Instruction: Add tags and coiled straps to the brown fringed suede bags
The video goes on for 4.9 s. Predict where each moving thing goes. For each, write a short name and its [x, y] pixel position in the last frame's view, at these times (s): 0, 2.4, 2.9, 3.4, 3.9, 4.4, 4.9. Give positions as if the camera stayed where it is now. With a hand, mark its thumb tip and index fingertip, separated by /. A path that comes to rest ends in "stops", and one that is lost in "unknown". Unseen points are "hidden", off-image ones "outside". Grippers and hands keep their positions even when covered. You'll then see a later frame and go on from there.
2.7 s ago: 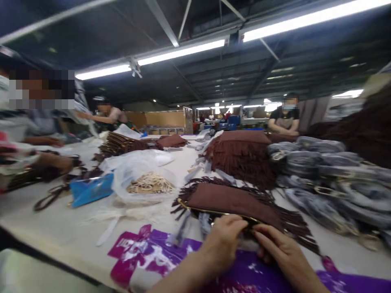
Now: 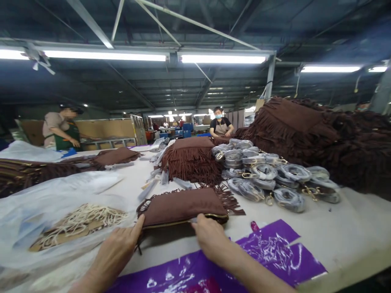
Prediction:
brown fringed suede bag: [182, 207] [195, 214] [195, 214] [195, 214] [195, 214] [187, 224] [182, 219]
left hand: [128, 235]/[143, 220] [70, 197]/[63, 202] [75, 170]/[63, 173] [107, 184]/[103, 185] [204, 235]/[206, 242] [238, 234]/[246, 229] [237, 221]/[239, 218]

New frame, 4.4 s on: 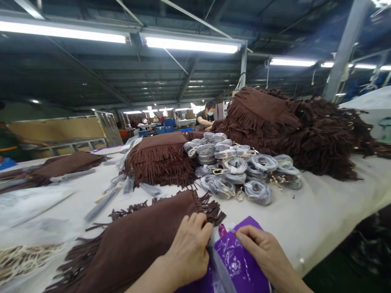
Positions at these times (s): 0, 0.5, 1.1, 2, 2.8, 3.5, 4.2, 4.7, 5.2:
brown fringed suede bag: [147, 240] [142, 234] [138, 240] [135, 243] [126, 248] [127, 247] [136, 243] [139, 241] [136, 247]
kraft paper tag with string: hidden hidden hidden hidden [243, 269] [239, 266] [241, 263] [232, 264] [223, 264]
left hand: [200, 247]/[210, 238] [201, 228]/[205, 224] [190, 210]/[191, 210] [188, 212]/[190, 211] [180, 218]/[184, 217] [182, 220]/[183, 216] [178, 245]/[188, 219] [184, 237]/[190, 236] [182, 224]/[184, 232]
right hand: [235, 231]/[238, 245] [224, 223]/[226, 236] [200, 209]/[197, 218] [202, 211]/[198, 216] [193, 225]/[188, 229] [190, 229]/[185, 229] [195, 233]/[190, 232] unknown

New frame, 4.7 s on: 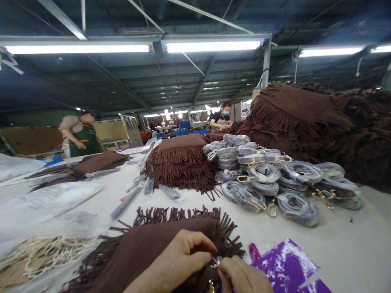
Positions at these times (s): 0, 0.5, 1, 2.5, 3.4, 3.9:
brown fringed suede bag: [159, 248] [156, 255] [151, 262] stops
kraft paper tag with string: outside outside outside [245, 288] outside outside
left hand: [211, 258]/[217, 257] [208, 241]/[210, 251] [207, 217]/[209, 225] [217, 238]/[213, 242] [199, 260]/[197, 233] [188, 278]/[195, 281]

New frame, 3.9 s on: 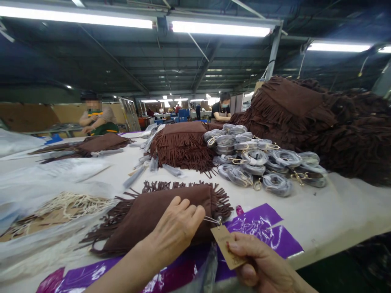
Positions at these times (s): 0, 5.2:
brown fringed suede bag: [159, 216] [143, 172]
kraft paper tag with string: [228, 247] [179, 189]
left hand: [193, 216]/[197, 220] [151, 166]/[149, 163]
right hand: [227, 245]/[228, 247] [239, 204]/[236, 204]

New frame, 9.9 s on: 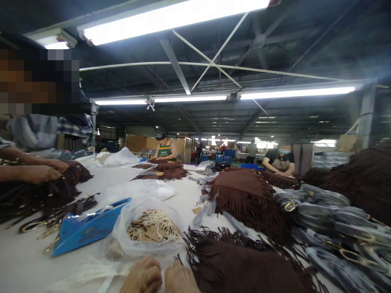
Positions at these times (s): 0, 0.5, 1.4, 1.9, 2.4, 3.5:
brown fringed suede bag: [250, 267] [256, 278] [239, 278] [228, 275] [222, 277] [226, 268]
right hand: [175, 278]/[167, 277] [196, 286]/[192, 273] outside unknown

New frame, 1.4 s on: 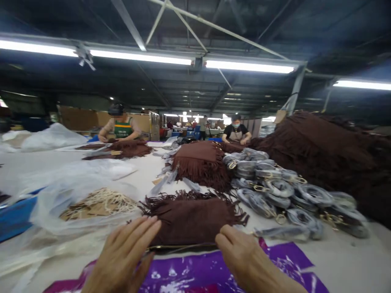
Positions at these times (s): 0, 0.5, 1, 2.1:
brown fringed suede bag: [192, 221] [185, 222] [179, 225] [184, 218]

